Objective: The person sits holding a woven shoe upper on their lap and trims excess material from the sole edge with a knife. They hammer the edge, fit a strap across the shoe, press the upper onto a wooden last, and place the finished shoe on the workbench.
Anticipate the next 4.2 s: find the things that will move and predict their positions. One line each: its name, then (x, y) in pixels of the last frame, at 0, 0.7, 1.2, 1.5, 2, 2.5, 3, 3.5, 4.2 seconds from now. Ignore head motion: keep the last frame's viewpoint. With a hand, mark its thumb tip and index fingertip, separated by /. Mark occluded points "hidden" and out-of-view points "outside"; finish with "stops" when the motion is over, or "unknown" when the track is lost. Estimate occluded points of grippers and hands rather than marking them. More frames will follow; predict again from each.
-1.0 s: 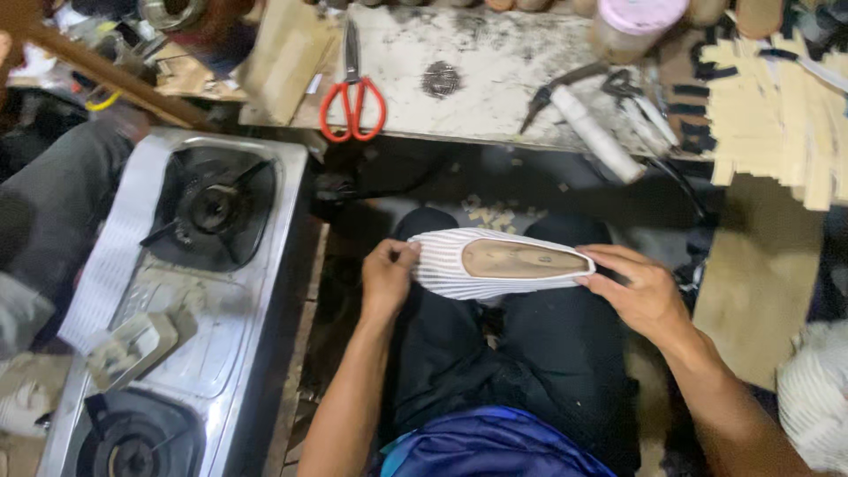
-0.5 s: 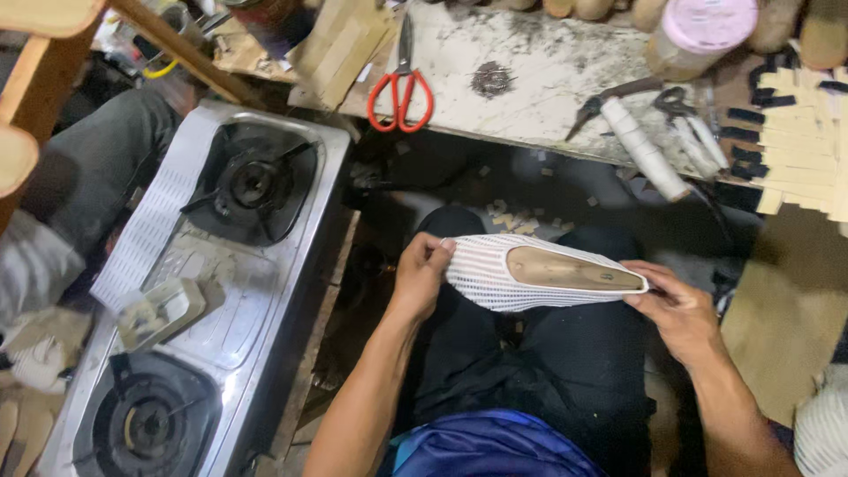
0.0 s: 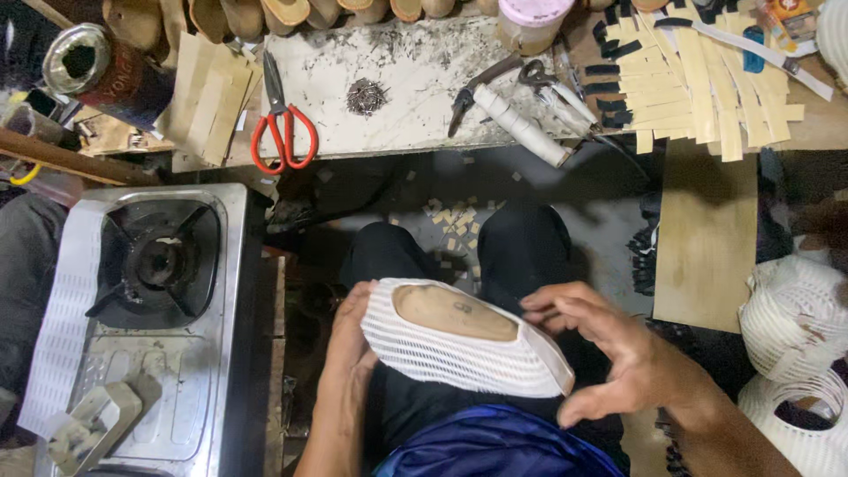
white woven shoe upper on wooden last: (464, 338) (469, 325) (472, 353) (484, 417) (492, 432) (490, 429) (491, 433) (489, 436) (483, 410)
left hand: (376, 287)/(379, 288) (452, 368)/(446, 280) (477, 397)/(473, 334) (496, 455)/(496, 409) (514, 473)/(494, 405) (510, 465)/(496, 420) (494, 458)/(507, 443) (497, 460)/(500, 442) (499, 444)/(496, 419)
right hand: (567, 416)/(559, 302) (466, 349)/(466, 264) (499, 394)/(487, 337) outside/(512, 445) outside/(531, 454) outside/(522, 451) outside/(511, 446) outside/(506, 451) (528, 359)/(506, 323)

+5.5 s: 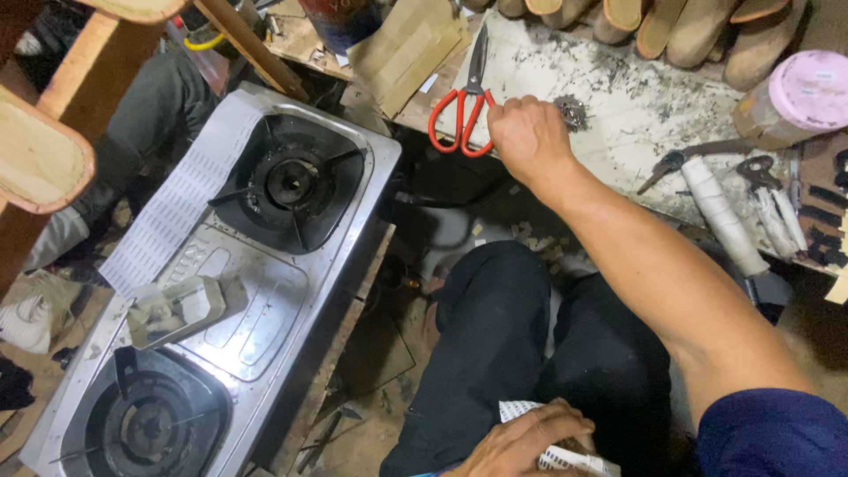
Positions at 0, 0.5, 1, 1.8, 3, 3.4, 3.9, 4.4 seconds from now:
white woven shoe upper on wooden last: (556, 448) outside outside outside outside outside outside outside
hammer with white wrapped handle: (712, 196) (712, 196) (712, 196) (712, 196) (712, 196) (697, 206) outside outside
small metal tack: hidden (612, 383) outside hidden hidden hidden hidden hidden
left hand: (577, 469)/(584, 435) outside outside outside outside outside outside outside
right hand: (501, 119)/(501, 113) (626, 377)/(622, 369) outside outside outside/(637, 445) (688, 231)/(715, 190) outside outside

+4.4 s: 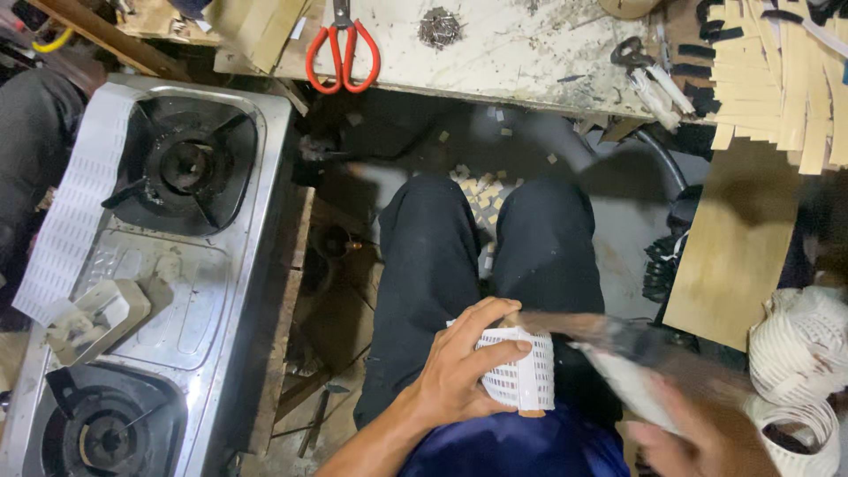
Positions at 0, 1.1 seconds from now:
hammer with white wrapped handle: (629, 376) (646, 316)
right hand: (644, 426)/(662, 381) (643, 370)/(661, 312)

